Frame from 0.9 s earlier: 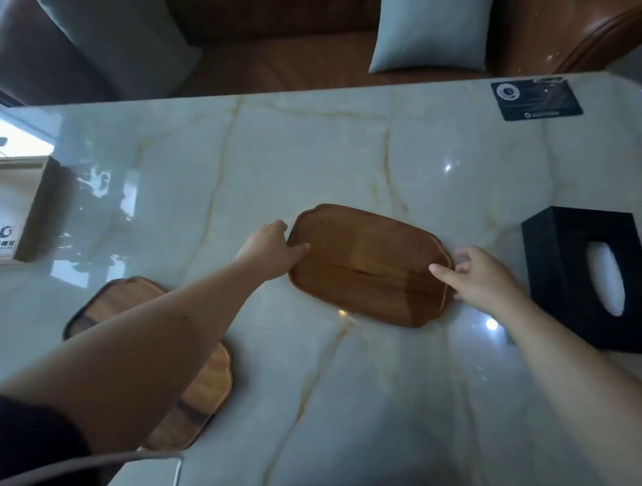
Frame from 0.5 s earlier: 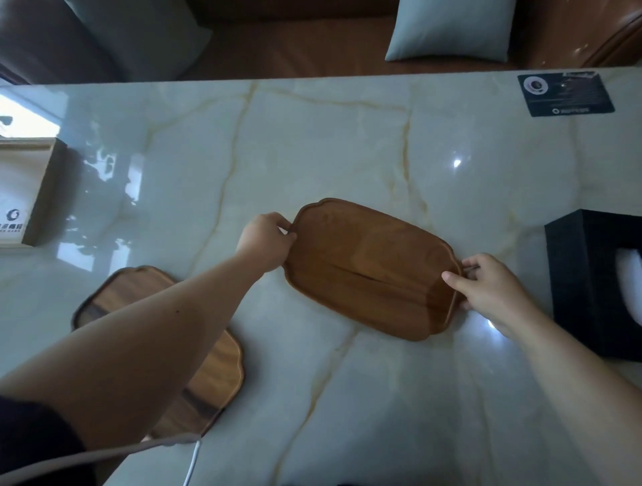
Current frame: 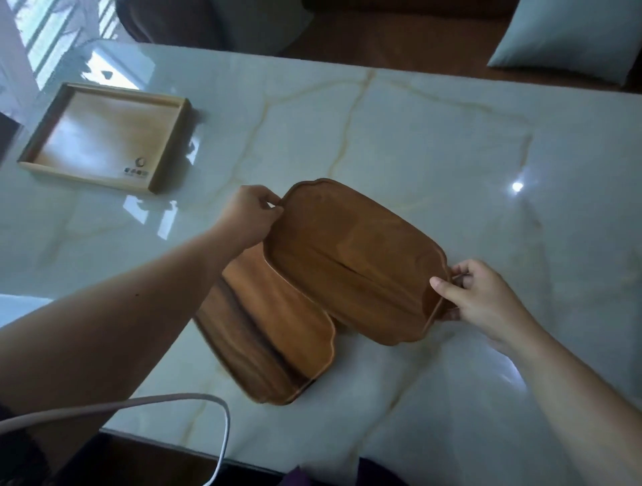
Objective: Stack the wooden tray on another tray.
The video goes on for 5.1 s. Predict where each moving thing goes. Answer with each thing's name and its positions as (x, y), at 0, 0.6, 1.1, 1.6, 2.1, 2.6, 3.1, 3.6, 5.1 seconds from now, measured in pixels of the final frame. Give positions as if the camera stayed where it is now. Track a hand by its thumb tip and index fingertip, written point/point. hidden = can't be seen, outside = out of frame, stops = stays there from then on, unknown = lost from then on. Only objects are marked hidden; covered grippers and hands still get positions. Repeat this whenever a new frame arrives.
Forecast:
brown scalloped wooden tray: (355, 262) (251, 301) (252, 313) (252, 318) (253, 316) (248, 302) (144, 283) (49, 268) (27, 265)
left hand: (280, 207)/(284, 206) (192, 233)/(198, 229) (197, 245)/(202, 240) (196, 251)/(201, 246) (206, 248)/(203, 242) (179, 253)/(177, 255) (64, 248)/(68, 258) outside (141, 227)/(128, 170)
right hand: (433, 280)/(444, 277) (315, 332)/(337, 328) (314, 346)/(335, 342) (314, 352)/(336, 354) (318, 368)/(321, 373) (323, 330)/(325, 321) (220, 285)/(218, 277) (122, 273)/(131, 265) (189, 249)/(191, 185)

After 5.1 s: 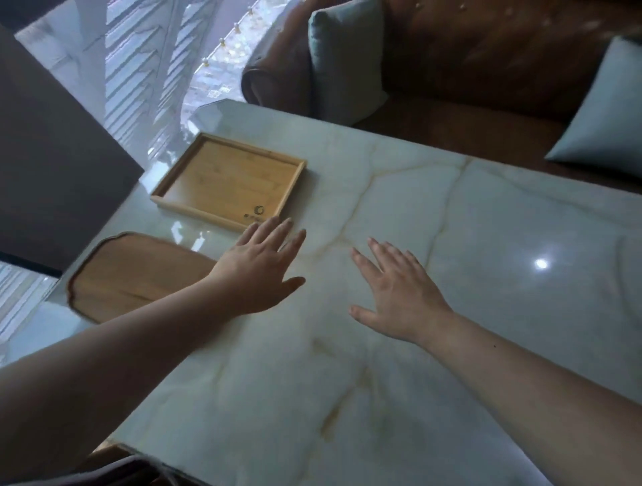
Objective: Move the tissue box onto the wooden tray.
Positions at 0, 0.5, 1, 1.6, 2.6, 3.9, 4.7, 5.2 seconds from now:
black tissue box: hidden outside outside outside outside (358, 234) (241, 179) (240, 175)
left hand: (308, 277)/(303, 223) (529, 320)/(534, 254) outside outside outside (321, 239)/(370, 167) (208, 192)/(237, 129) (205, 188)/(234, 129)
right hand: (347, 306)/(354, 244) (563, 353)/(578, 284) outside outside outside (368, 286)/(389, 201) (252, 204)/(253, 146) (250, 199)/(251, 143)

